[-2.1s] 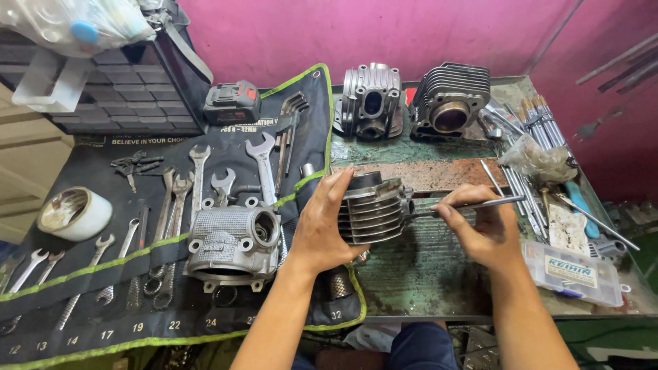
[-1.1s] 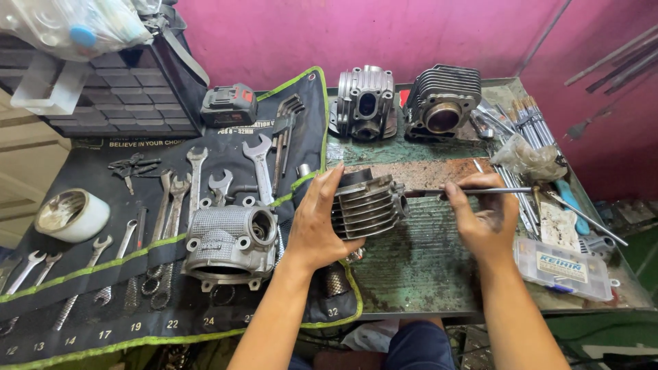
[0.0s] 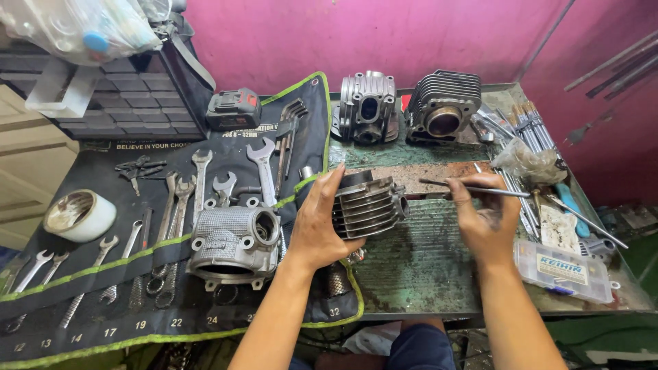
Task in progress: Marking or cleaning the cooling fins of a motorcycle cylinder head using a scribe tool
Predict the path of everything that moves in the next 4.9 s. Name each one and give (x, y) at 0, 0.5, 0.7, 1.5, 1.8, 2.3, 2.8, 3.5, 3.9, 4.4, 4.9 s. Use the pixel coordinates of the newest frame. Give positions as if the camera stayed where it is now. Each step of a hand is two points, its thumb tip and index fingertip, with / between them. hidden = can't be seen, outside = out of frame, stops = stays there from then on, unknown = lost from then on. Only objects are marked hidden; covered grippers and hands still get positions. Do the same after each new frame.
long metal scribe tool: (474, 188) (474, 185) (466, 186) (462, 193) (471, 192) (464, 191) (464, 201) (469, 194) (459, 195) (467, 188) (474, 193)
left hand: (361, 233)/(342, 167) (363, 234)/(346, 168) (366, 239)/(351, 170) (365, 242)/(354, 173) (366, 240)/(354, 172) (366, 241)/(356, 174) (365, 239)/(356, 172) (364, 234)/(347, 168) (364, 234)/(347, 168) (365, 231)/(347, 167) (373, 226)/(334, 160)
right hand: (454, 180)/(461, 181) (456, 177)/(466, 181) (444, 180)/(453, 184) (439, 189)/(449, 190) (449, 184)/(459, 186) (443, 184)/(454, 186) (443, 201)/(450, 200) (453, 186)/(462, 189) (441, 192)/(450, 193) (454, 179)/(462, 183) (459, 186)/(467, 189)

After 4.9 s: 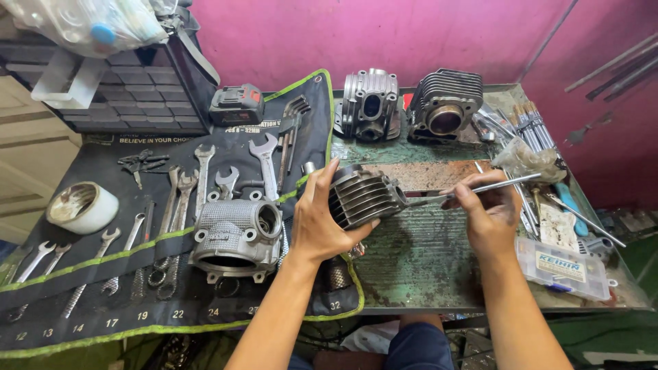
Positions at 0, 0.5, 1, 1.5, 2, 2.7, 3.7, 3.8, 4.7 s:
long metal scribe tool: (474, 190) (461, 197) (458, 202) (450, 209) (438, 216) (431, 218) (437, 212) stops
left hand: (373, 222)/(336, 156) (373, 213)/(324, 153) (372, 209)/(320, 151) (372, 207)/(319, 151) (371, 205)/(318, 152) (369, 203)/(317, 149) (369, 193)/(324, 152) stops
right hand: (459, 184)/(467, 187) (431, 196)/(443, 194) (431, 198)/(441, 196) (413, 206)/(422, 207) (411, 210)/(416, 211) (405, 211)/(409, 216) (409, 204)/(412, 206) (401, 209)/(405, 213) (407, 211)/(411, 211)

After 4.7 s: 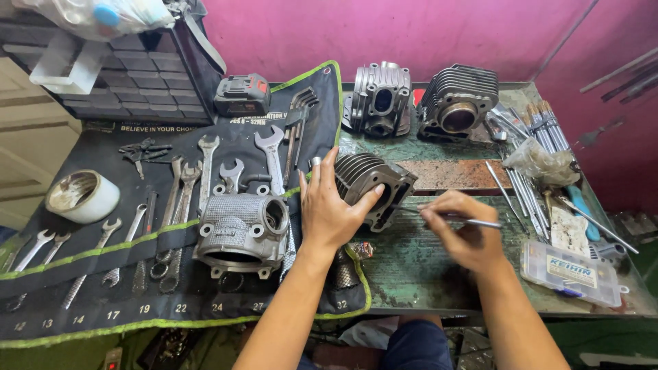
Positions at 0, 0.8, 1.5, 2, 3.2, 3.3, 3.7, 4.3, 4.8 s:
finned engine cylinder with green gasket: (373, 190) (382, 207) (393, 209) stops
long metal scribe tool: (452, 217) (467, 215) (471, 210) (493, 205) (482, 203) (465, 205) (488, 201) (488, 209) (476, 210)
left hand: (384, 193)/(336, 146) (381, 230)/(394, 181) (387, 237)/(404, 177) (388, 244)/(387, 170) stops
right hand: (420, 212)/(426, 212) (440, 210)/(450, 210) (451, 202)/(463, 205) (477, 195)/(489, 198) (459, 190)/(467, 193) (437, 197)/(448, 198) (466, 190)/(475, 198) (463, 196)/(476, 204) (451, 201)/(460, 203)

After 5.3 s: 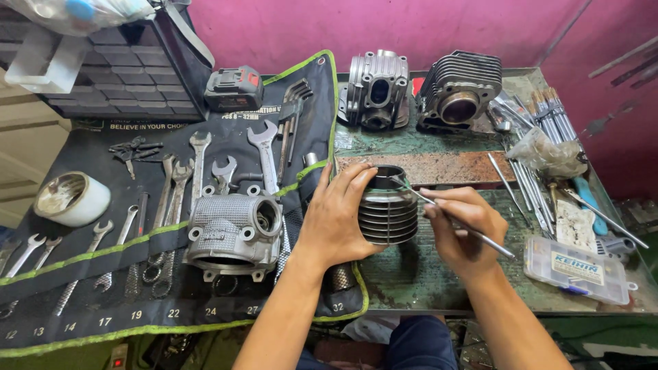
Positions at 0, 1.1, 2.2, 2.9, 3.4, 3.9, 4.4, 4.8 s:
finned engine cylinder with green gasket: (385, 208) (385, 207) (394, 201) (392, 204) (388, 209) (388, 211) (386, 211) (394, 224)
long metal scribe tool: (453, 218) (486, 197) (467, 204) (469, 202) (464, 204) (466, 213) (499, 198) (498, 189)
left hand: (386, 244)/(378, 169) (384, 240)/(376, 169) (389, 232)/(393, 159) (385, 239)/(377, 169) (385, 241)/(375, 172) (381, 242)/(374, 176) (376, 247)/(371, 178) (378, 261)/(394, 195)
right hand: (424, 206)/(435, 207) (465, 186)/(474, 191) (441, 192)/(451, 195) (449, 191)/(459, 194) (442, 196)/(451, 199) (437, 203)/(447, 203) (477, 184)/(485, 192) (482, 176)/(486, 184)

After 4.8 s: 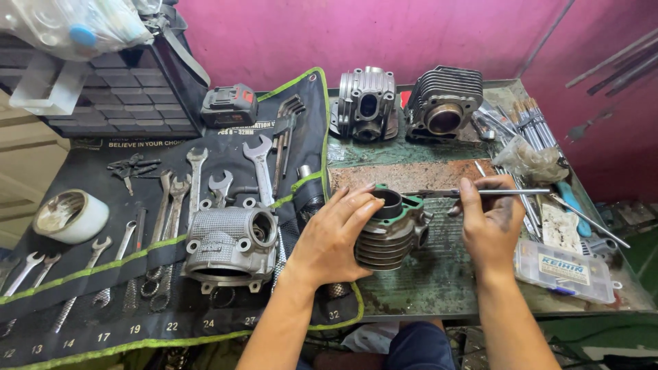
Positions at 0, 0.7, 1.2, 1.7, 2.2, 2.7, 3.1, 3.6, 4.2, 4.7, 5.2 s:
finned engine cylinder with green gasket: (386, 229) (387, 231) (384, 220) (380, 209) (389, 217) (376, 209) (381, 213) (378, 211) (380, 216) (378, 214) (369, 206)
long metal scribe tool: (483, 192) (483, 191) (489, 196) (465, 199) (468, 205) (454, 233) (447, 228) (462, 211) (465, 214) (464, 218) (461, 222)
left hand: (372, 266)/(383, 201) (371, 267)/(385, 205) (377, 251)/(371, 182) (388, 244)/(359, 169) (381, 253)/(379, 185) (383, 239)/(369, 176) (381, 245)/(377, 174) (381, 242)/(368, 172) (384, 243)/(378, 182) (379, 243)/(369, 177) (375, 235)/(349, 166)
right hand: (467, 181)/(472, 188) (467, 179)/(472, 187) (477, 181)/(481, 191) (450, 188)/(458, 192) (445, 192)/(455, 197) (428, 225)/(438, 227) (416, 216)/(429, 222) (440, 201)/(450, 204) (443, 204)/(453, 206) (437, 211)/(445, 211) (436, 213)/(446, 217)

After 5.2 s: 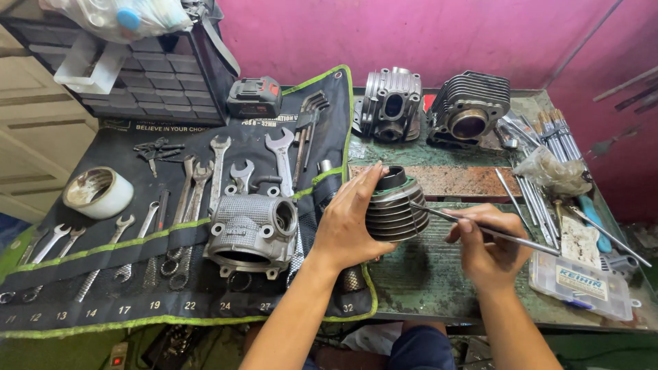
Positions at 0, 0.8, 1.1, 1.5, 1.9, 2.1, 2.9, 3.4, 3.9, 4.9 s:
finned engine cylinder with green gasket: (393, 206) (392, 206) (392, 206) (392, 205) (392, 204) (391, 204) (391, 204) (396, 200) (388, 185) (399, 200)
long metal scribe tool: (484, 228) (486, 229) (494, 224) (484, 223) (499, 215) (488, 215) (486, 216) (515, 220) (508, 220) (524, 216)
left hand: (395, 235)/(377, 164) (396, 236)/(379, 166) (397, 235)/(380, 165) (398, 236)/(381, 166) (398, 235)/(381, 166) (398, 236)/(381, 167) (397, 236)/(380, 166) (412, 235)/(380, 164) (411, 206)/(366, 161) (406, 268)/(362, 189)
right hand: (460, 217)/(469, 222) (461, 219)/(470, 222) (471, 214)/(479, 217) (467, 212)/(476, 216) (481, 205)/(490, 211) (474, 205)/(481, 212) (469, 209)/(478, 217) (504, 209)/(515, 215) (491, 207)/(501, 214) (509, 197)/(512, 209)

